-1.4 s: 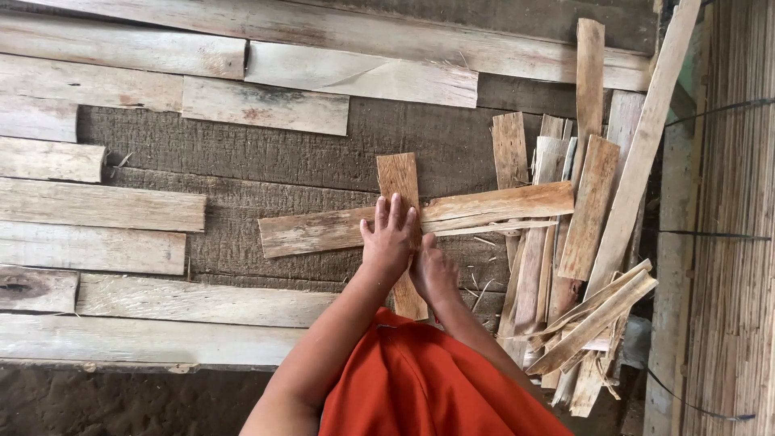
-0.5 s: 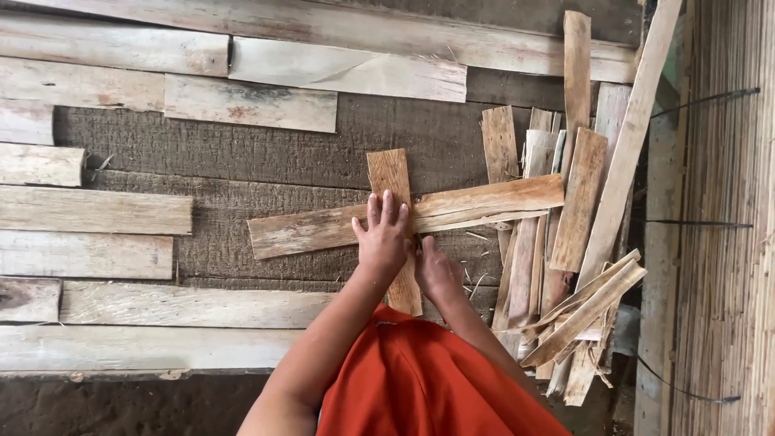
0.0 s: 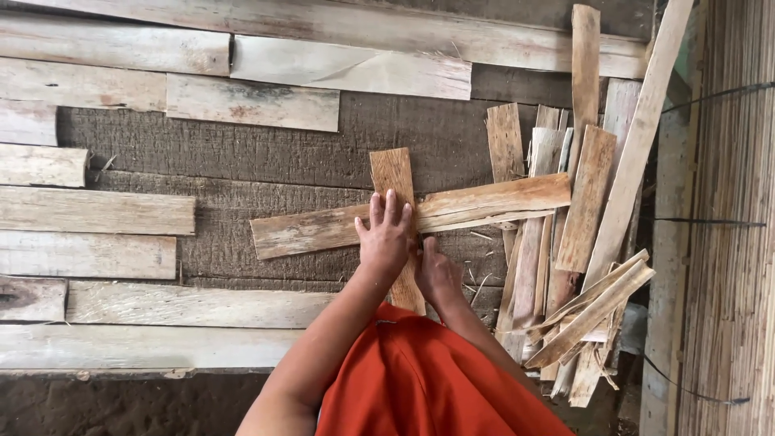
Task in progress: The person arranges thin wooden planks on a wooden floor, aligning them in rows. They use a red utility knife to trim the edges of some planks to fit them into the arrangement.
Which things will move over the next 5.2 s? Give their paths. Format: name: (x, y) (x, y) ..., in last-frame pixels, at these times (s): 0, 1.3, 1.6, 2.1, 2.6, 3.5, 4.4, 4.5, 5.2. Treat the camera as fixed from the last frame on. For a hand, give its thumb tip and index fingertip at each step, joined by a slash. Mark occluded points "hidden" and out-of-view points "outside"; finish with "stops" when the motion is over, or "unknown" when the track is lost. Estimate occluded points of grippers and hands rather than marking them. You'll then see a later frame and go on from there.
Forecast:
red utility knife: hidden hidden hidden hidden (433, 267) (437, 275) (437, 284) (440, 272) (438, 270)
right hand: (416, 255)/(423, 255) (417, 260)/(423, 254) (416, 258)/(422, 254) (406, 247)/(410, 258) (416, 227)/(422, 231) (418, 234)/(423, 233) (421, 241)/(425, 240) (423, 232)/(426, 230) (413, 232)/(421, 225)

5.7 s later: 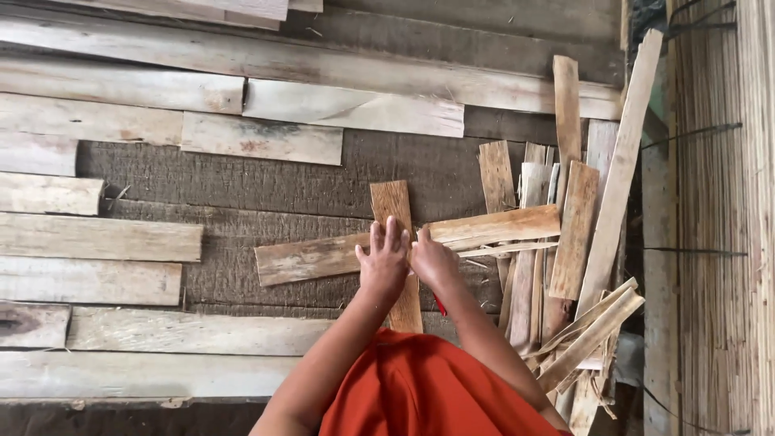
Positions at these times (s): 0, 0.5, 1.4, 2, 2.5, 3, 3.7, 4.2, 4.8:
red utility knife: (435, 286) (440, 302) (439, 306) (439, 308) hidden hidden hidden hidden hidden
right hand: (415, 246)/(421, 233) (414, 263)/(419, 258) (424, 267)/(424, 265) (418, 263)/(423, 272) (427, 257)/(422, 292) (431, 251)/(422, 288) (420, 270)/(424, 269) (421, 287)/(427, 278) (422, 277)/(424, 273)

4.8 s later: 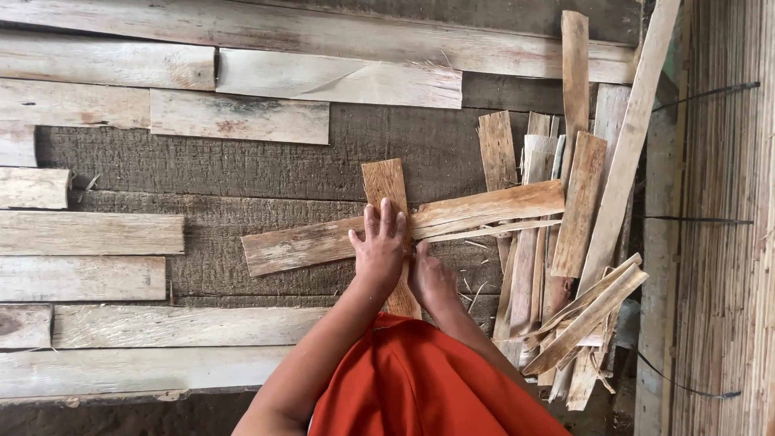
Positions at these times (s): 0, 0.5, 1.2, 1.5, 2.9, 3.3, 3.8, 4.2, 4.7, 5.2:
split tan wooden strip: (487, 210) (487, 210) (492, 212) (498, 211) (536, 196) stops
red utility knife: hidden (439, 268) (452, 296) (452, 296) (427, 246) (424, 247) (433, 276) (423, 250) (430, 274) (432, 269)
right hand: (417, 261)/(420, 256) (434, 269)/(445, 259) (485, 218)/(491, 223) (485, 214)/(490, 215) (419, 236)/(420, 230) (411, 236)/(418, 229) (415, 253)/(424, 237) (408, 232)/(415, 224) (407, 245)/(418, 225) (412, 244)/(421, 234)

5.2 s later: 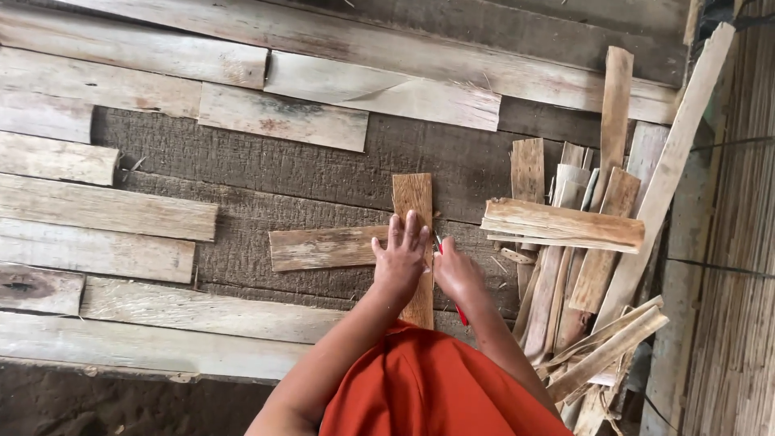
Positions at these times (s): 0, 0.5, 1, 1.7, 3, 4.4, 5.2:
brown mottled wooden plank: (345, 247) (345, 247) (345, 247) (345, 247) (335, 249) (367, 258) (244, 199)
short orange-brown wooden plank: (414, 247) (414, 247) (414, 247) (414, 247) (413, 258) (473, 245) (473, 245)
red utility knife: (453, 286) (452, 279) (453, 290) (454, 290) (480, 322) stops
left hand: (424, 271)/(424, 234) (424, 272)/(424, 235) (421, 270)/(424, 234) (423, 269)/(425, 232) (394, 267)/(397, 228) (330, 264)/(334, 255) (217, 227)/(215, 201)
right hand: (435, 259)/(444, 250) (441, 249)/(443, 243) (433, 258)/(440, 250) (440, 257)/(446, 253) (403, 298)/(429, 264) (456, 276)/(455, 275) (332, 228)/(342, 219)

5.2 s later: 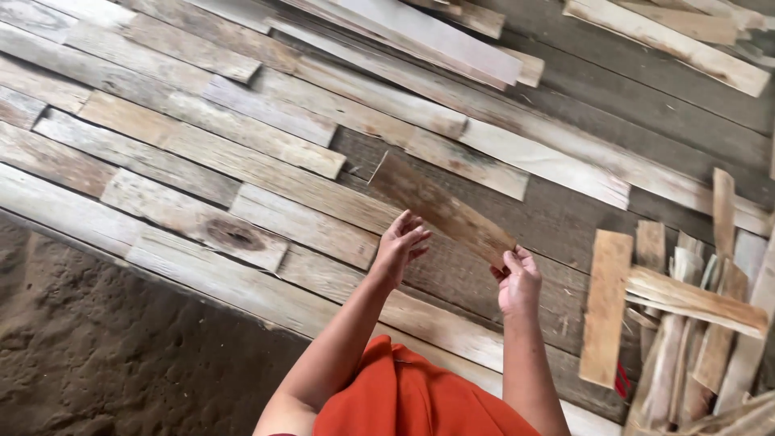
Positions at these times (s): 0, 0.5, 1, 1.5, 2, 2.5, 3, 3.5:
brown mottled wooden plank: (443, 213) (415, 170) (397, 164) (395, 160) stops
left hand: (422, 229)/(410, 213) (321, 177)/(322, 154) (326, 162)/(333, 134) (336, 150)/(339, 130) (344, 149)/(340, 132) (343, 149)/(339, 133) (333, 147)/(340, 130) (337, 135)/(341, 124)
right hand: (506, 252)/(514, 247) (472, 200)/(482, 198) (459, 187)/(469, 184) (451, 189)/(460, 184) (447, 187)/(458, 182) stops

